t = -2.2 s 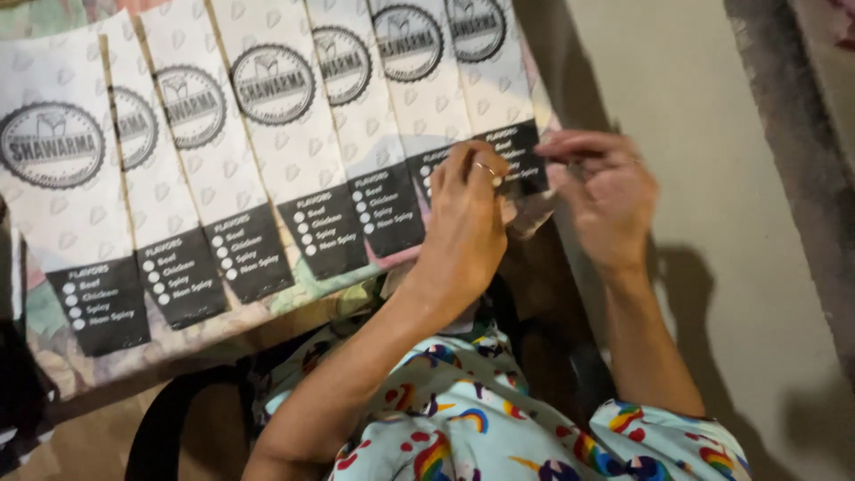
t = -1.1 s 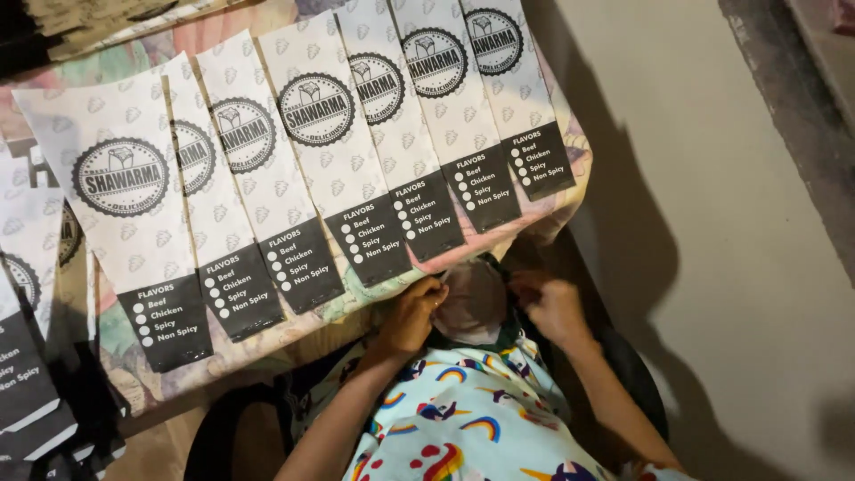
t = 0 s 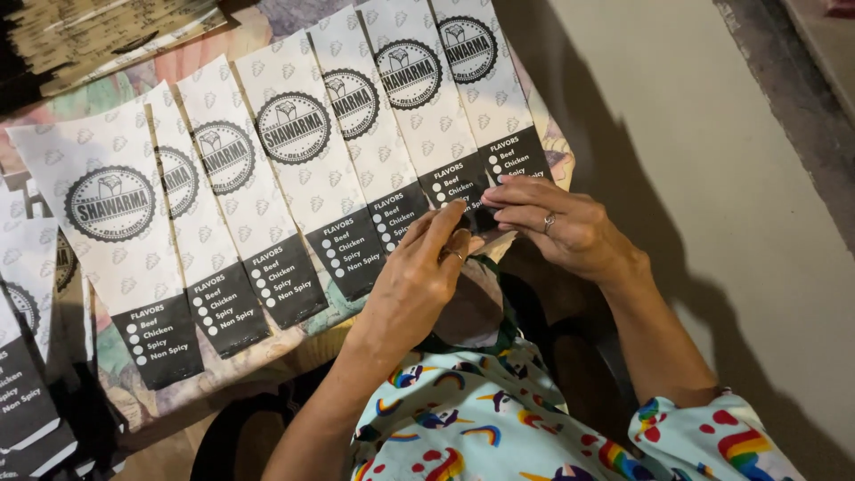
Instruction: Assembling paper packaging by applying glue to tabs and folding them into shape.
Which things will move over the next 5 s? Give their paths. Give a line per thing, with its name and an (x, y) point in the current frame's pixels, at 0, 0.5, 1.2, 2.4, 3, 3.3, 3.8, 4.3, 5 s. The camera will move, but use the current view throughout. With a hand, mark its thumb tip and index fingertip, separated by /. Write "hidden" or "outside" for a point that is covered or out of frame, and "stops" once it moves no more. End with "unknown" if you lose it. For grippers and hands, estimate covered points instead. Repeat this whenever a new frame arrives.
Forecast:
left hand: (459, 239)/(461, 231) (457, 236)/(457, 240) (450, 224)/(443, 217) (417, 265)/(401, 255) (390, 276)/(400, 265) (404, 273)/(400, 271) (397, 261)/(390, 269) (401, 255)/(382, 258) (414, 260)/(382, 252)
right hand: (494, 223)/(491, 216) (491, 214)/(493, 214) (480, 203)/(485, 196) (444, 242)/(446, 225) (427, 257)/(428, 250) (429, 251)/(427, 247) (419, 251)/(426, 250) (409, 245)/(417, 226) (428, 234)/(418, 225)

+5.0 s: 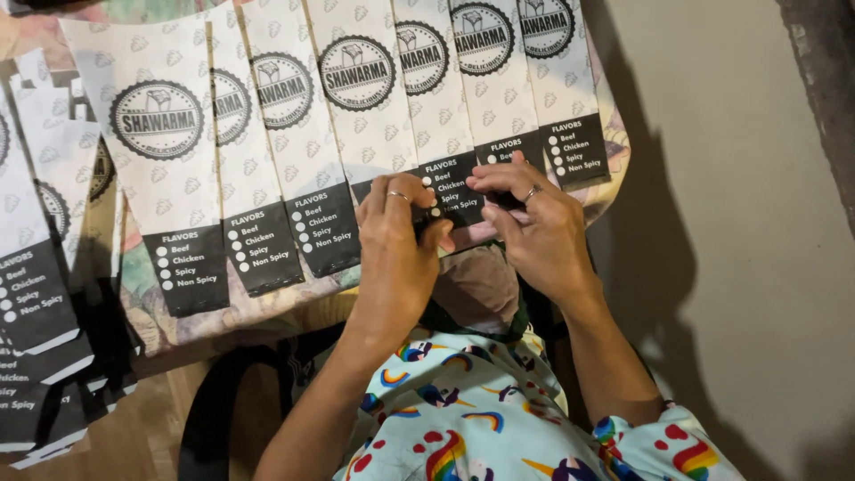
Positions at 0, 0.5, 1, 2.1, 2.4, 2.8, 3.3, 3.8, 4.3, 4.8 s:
grayish-pink wiping cloth: (477, 287) (477, 287) (484, 292) (432, 313) stops
left hand: (454, 228)/(427, 214) (440, 232)/(455, 237) (463, 288)/(468, 273) (407, 279)/(383, 265) (377, 255)/(374, 247) (382, 256)/(374, 252) (382, 239)/(377, 253) (399, 243)/(376, 252) (373, 245)/(363, 239) (392, 237)/(372, 231)
right hand: (479, 201)/(473, 189) (505, 214)/(505, 207) (492, 299)/(497, 275) (434, 252)/(429, 234) (411, 248)/(410, 242) (417, 244)/(415, 242) (408, 235)/(419, 236) (405, 233)/(413, 225) (396, 242)/(410, 225) (406, 238)/(408, 228)

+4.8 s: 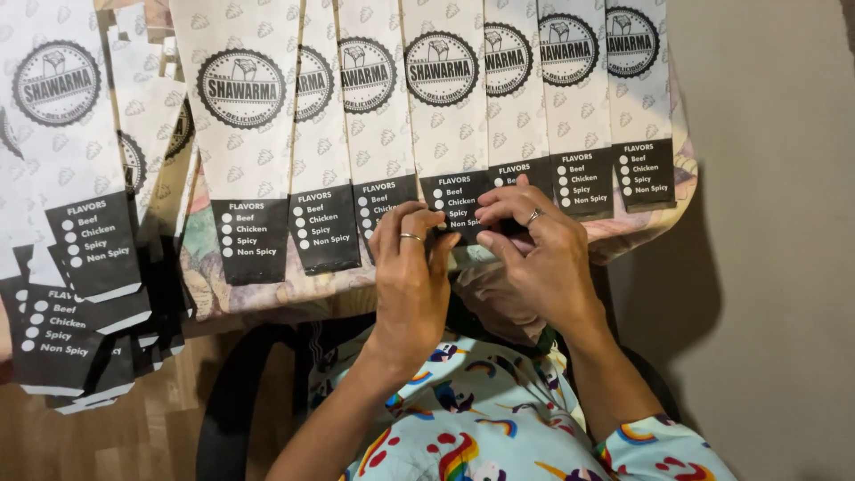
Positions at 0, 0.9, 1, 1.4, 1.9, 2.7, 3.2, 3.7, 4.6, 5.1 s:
left hand: (456, 232)/(441, 223) (446, 230)/(445, 219) (454, 231)/(448, 219) (428, 262)/(447, 253) (368, 264)/(371, 253) (362, 253)/(366, 260) (369, 242)/(366, 250) (390, 236)/(363, 243) (379, 238)/(354, 235) (359, 258)/(369, 237)
right hand: (473, 235)/(478, 226) (473, 228)/(480, 219) (473, 228)/(478, 220) (482, 226)/(474, 220) (415, 246)/(408, 243) (406, 252)/(407, 244) (405, 239)/(418, 244) (408, 238)/(423, 243) (412, 238)/(413, 228) (424, 240)/(414, 231)

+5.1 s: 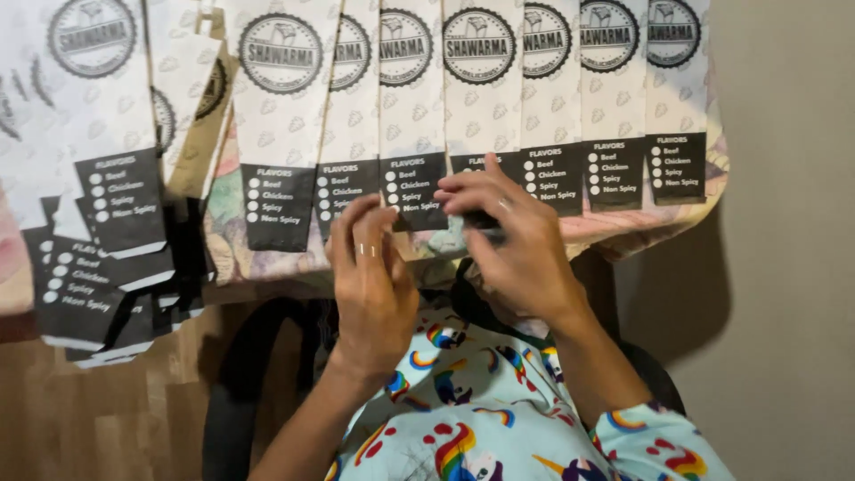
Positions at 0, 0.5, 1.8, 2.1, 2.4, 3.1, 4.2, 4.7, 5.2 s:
shawarma paper sleeve: (349, 107) (349, 107) (347, 106) (349, 106) (352, 108) (362, 116) stops
grayish-pink wiping cloth: (520, 303) (525, 300) (472, 290) stops
left hand: (384, 237)/(396, 216) (509, 310)/(527, 269) (313, 249)/(318, 266) (317, 247)/(321, 261) (313, 249)/(320, 253) (316, 248)/(311, 256) (339, 243)/(286, 237) (309, 242)/(280, 233) (322, 234)/(293, 227)
right hand: (449, 223)/(442, 213) (527, 311)/(536, 286) (356, 244)/(342, 243) (344, 245)/(341, 237) (345, 251)/(345, 250) (357, 244)/(367, 253) (352, 246)/(338, 248) (356, 250)/(340, 260) (359, 250)/(353, 265)

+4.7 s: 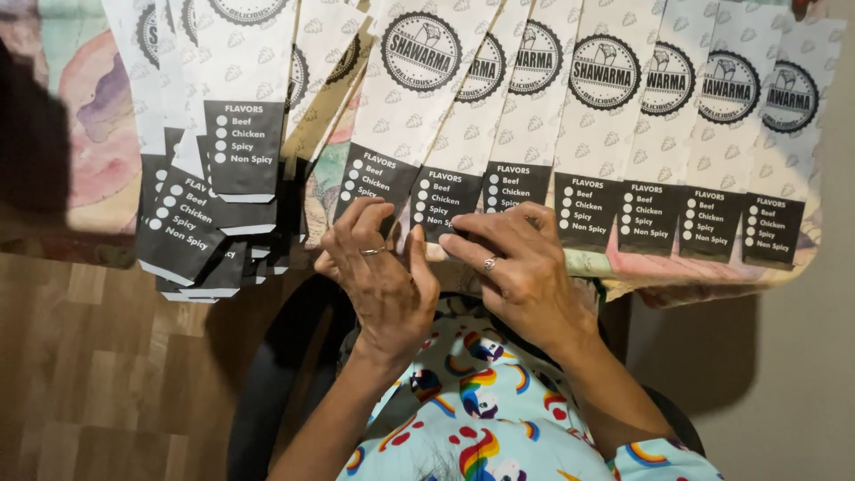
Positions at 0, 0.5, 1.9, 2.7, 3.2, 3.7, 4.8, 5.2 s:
grayish-pink wiping cloth: (585, 302) (585, 302) (563, 329) (543, 381) (548, 378) (564, 319) (526, 322) (526, 322)
left hand: (412, 224)/(392, 210) (433, 219)/(411, 206) (557, 299)/(549, 311) (521, 362)/(524, 350) (542, 342)/(582, 327) (535, 302)/(547, 284) (335, 242)/(338, 177) (320, 247)/(326, 177)
right hand: (464, 241)/(448, 248) (468, 242)/(458, 255) (577, 344)/(580, 337) (558, 322)/(558, 324) (565, 345)/(576, 299) (584, 300)/(602, 276) (366, 272)/(359, 193) (376, 270)/(374, 208)

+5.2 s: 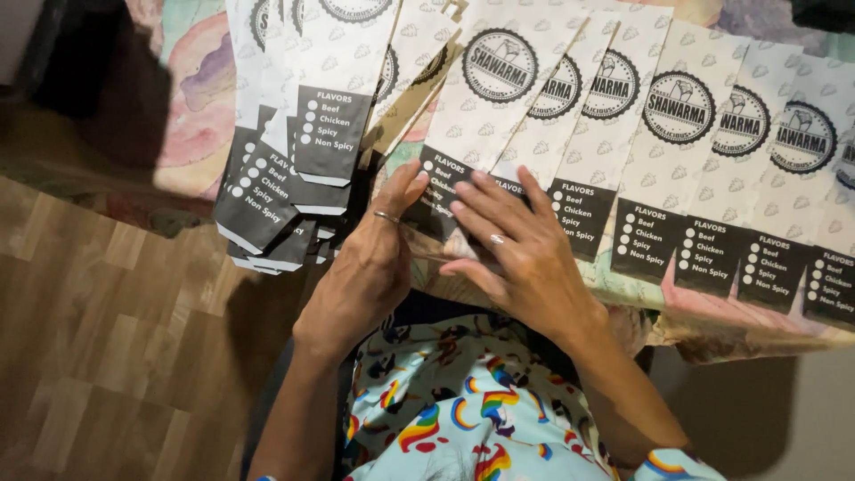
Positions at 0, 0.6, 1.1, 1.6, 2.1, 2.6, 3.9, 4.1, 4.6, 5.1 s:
left hand: (393, 235)/(415, 169) (405, 240)/(420, 190) (411, 227)/(422, 195) (415, 228)/(426, 206) (413, 227)/(421, 220) (404, 223)/(417, 222) (424, 209)/(413, 206) (421, 203)/(407, 192) (416, 197)/(412, 193) (423, 208)/(396, 178)
right hand: (438, 267)/(451, 205) (466, 263)/(481, 225) (451, 251)/(460, 229) (448, 255)/(458, 229) (449, 245)/(454, 233) (454, 245)/(459, 230) (458, 222)/(465, 234) (433, 232)/(427, 220) (456, 255)/(454, 239) (447, 257)/(458, 236)

